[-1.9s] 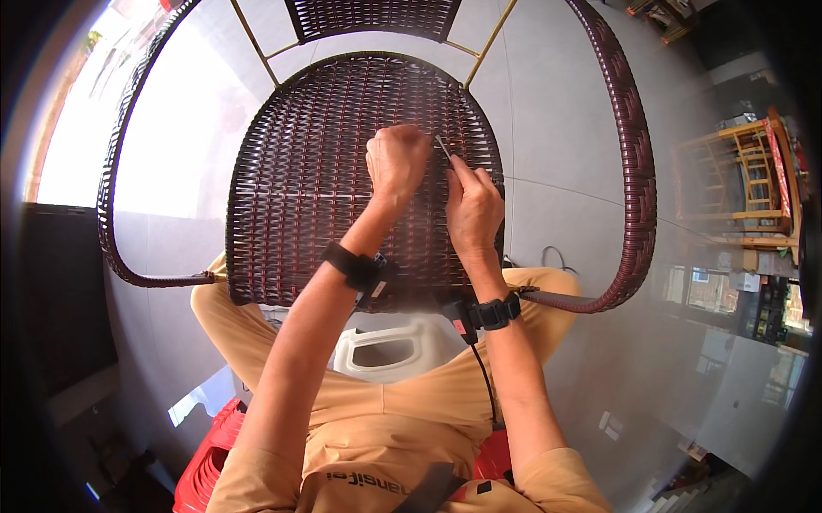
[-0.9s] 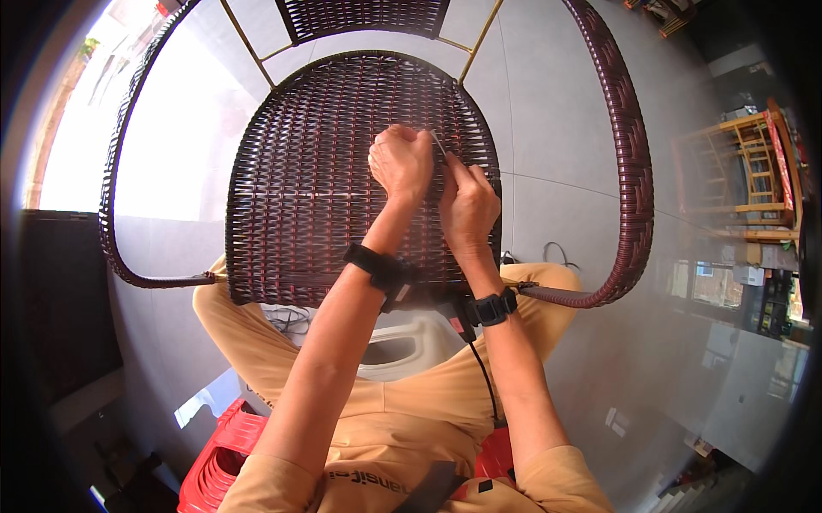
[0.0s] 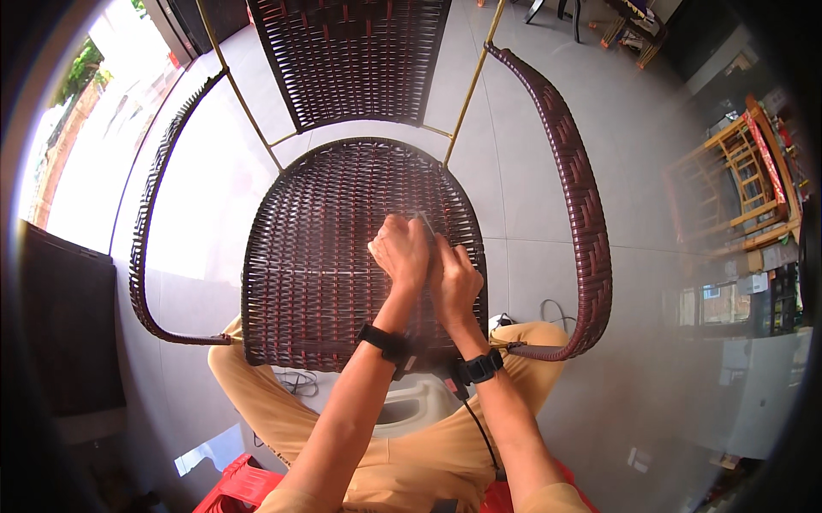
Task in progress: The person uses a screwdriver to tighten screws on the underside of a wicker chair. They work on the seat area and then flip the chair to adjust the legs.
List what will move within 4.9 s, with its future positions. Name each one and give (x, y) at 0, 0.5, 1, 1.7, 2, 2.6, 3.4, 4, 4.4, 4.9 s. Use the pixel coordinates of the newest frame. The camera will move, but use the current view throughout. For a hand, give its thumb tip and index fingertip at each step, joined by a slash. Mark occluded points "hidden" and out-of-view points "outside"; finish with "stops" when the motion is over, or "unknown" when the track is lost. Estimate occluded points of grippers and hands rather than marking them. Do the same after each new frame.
screwdriver with yellow and black handle: (433, 233) (433, 232) (433, 232) (435, 235) (431, 233) (437, 236) (434, 235) (435, 235) (478, 228) (446, 238)
left hand: (414, 217)/(406, 226) (411, 211)/(407, 220) (400, 215)/(397, 219) (399, 210)/(395, 217) (400, 206)/(397, 213) (412, 213)/(408, 218) (411, 216)/(407, 217) (412, 217)/(411, 217) stops
right hand: (441, 253)/(441, 231) (442, 253)/(439, 233) (438, 250)/(437, 233) (442, 250)/(440, 236) (438, 249)/(437, 236) (441, 249)/(441, 236) (440, 249)/(438, 237) (441, 248)/(440, 237) (478, 238)/(485, 223) (443, 244)/(444, 239)

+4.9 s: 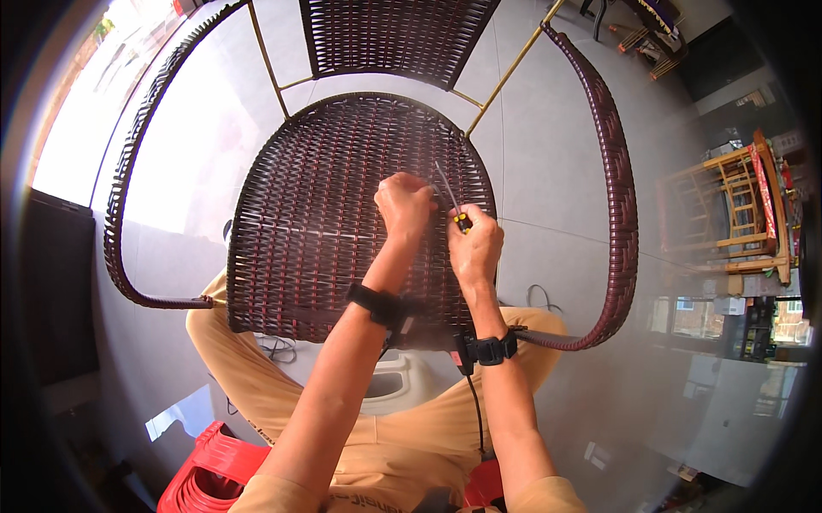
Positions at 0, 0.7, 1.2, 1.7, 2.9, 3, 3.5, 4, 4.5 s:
screwdriver with yellow and black handle: (457, 210) (462, 200) (453, 200) (449, 196) (449, 198) (449, 198) (448, 200) (448, 201) (456, 191)
right hand: (453, 216)/(455, 211) (465, 204)/(468, 192) (455, 208)/(456, 197) (455, 212)/(456, 197) (455, 211)/(456, 198) (454, 212)/(455, 197) (454, 212)/(455, 198) (455, 211)/(458, 197) (460, 197)/(461, 187)

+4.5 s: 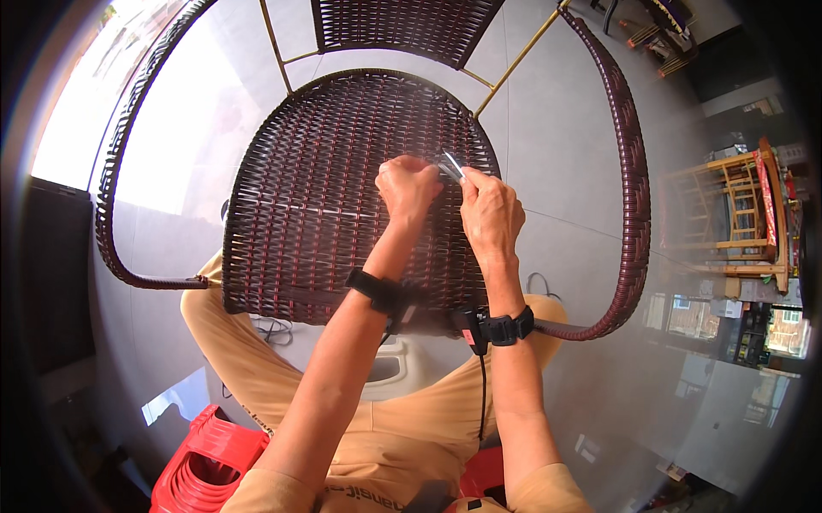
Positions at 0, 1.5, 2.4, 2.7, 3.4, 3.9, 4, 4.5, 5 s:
dark plastic wicker strand: (446, 168) (439, 163) (438, 158) (444, 161) (436, 152) (440, 168) (440, 166) (434, 148) (436, 144)
left hand: (432, 166)/(429, 168) (432, 168)/(433, 148) (432, 160)/(432, 150) (436, 156)/(437, 142) (431, 149)/(419, 140) (436, 161)/(431, 170) (435, 160)/(431, 167) (422, 145)/(413, 146) (429, 140)/(426, 134)

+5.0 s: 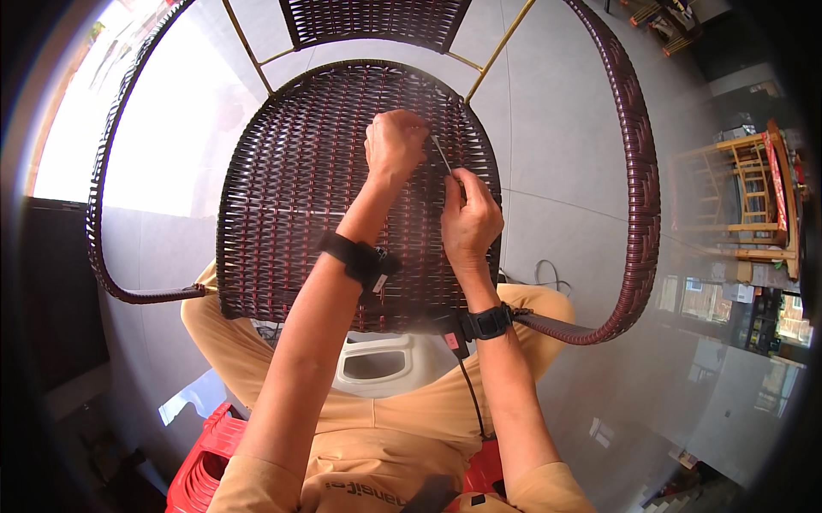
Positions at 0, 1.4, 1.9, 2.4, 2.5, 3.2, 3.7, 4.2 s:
screwdriver with yellow and black handle: (451, 171) (466, 154) (456, 149) (448, 158) (448, 157) (452, 161) stops
dark plastic wicker strand: (429, 133) (443, 162) (442, 161) (436, 161) (437, 160) (430, 137) (429, 137) (435, 157)
left hand: (421, 129)/(417, 123) (422, 159)/(424, 169) (424, 161)/(427, 171) (426, 162)/(427, 173) (426, 160)/(428, 172) (413, 146)/(425, 127) (411, 155)/(426, 130) (420, 150)/(413, 152)
right hand: (454, 177)/(458, 171) (470, 160)/(472, 154) (466, 149)/(466, 158) (453, 172)/(454, 157) (452, 173)/(455, 157) (455, 169)/(459, 156) stops

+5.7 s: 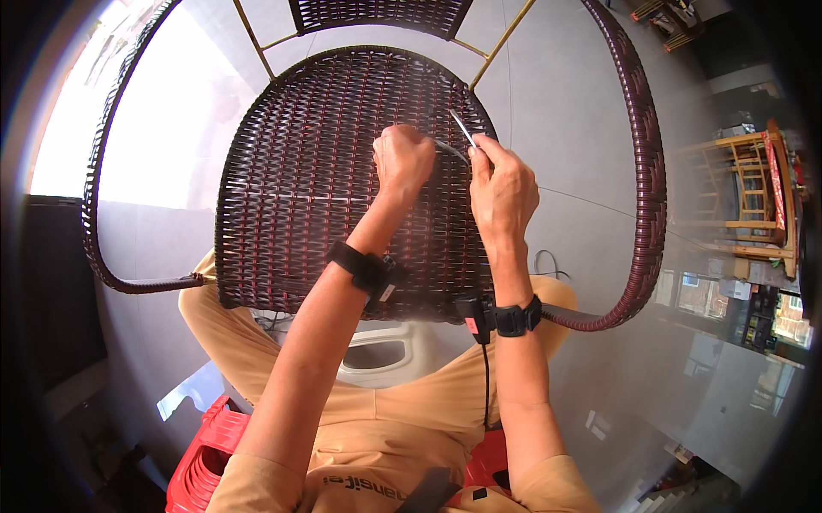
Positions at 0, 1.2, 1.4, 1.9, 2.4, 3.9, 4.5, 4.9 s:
screwdriver with yellow and black handle: (474, 145) (451, 140) (453, 139) (455, 141) (456, 145) hidden hidden (452, 144)
dark plastic wicker strand: (448, 147) (439, 146) (442, 139) (432, 117) (433, 120) (436, 143) (438, 147) (440, 151)
left hand: (424, 137)/(419, 143) (424, 136)/(417, 143) (430, 132)/(423, 139) (421, 124)/(426, 107) (417, 132)/(430, 112) (416, 135)/(410, 145) (431, 145)/(432, 154) (430, 140)/(431, 149)
right hand: (476, 149)/(480, 140) (453, 152)/(455, 139) (457, 152)/(460, 139) stops

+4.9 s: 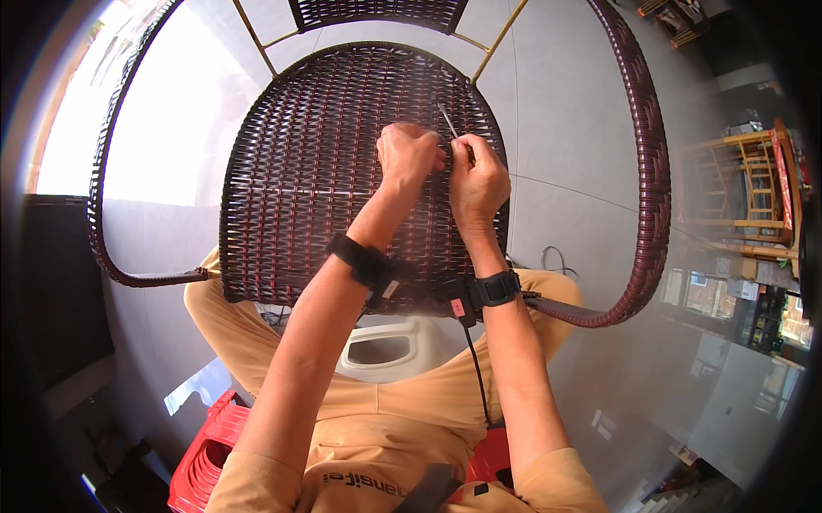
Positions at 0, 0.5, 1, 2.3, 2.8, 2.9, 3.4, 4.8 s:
screwdriver with yellow and black handle: (456, 137) (471, 148) (462, 125) (457, 131) stops
dark plastic wicker strand: (444, 145) (426, 109) (430, 112) (434, 97) (435, 93) (435, 89) (436, 106) (446, 65)
left hand: (435, 134)/(436, 143) (415, 101)/(413, 97) (427, 114)/(428, 99) (429, 96)/(426, 85) (429, 79)/(425, 78) (423, 61)/(418, 67) (431, 41)/(427, 45) outside
right hand: (464, 140)/(463, 141) (475, 151)/(478, 154) (465, 128)/(470, 133) stops

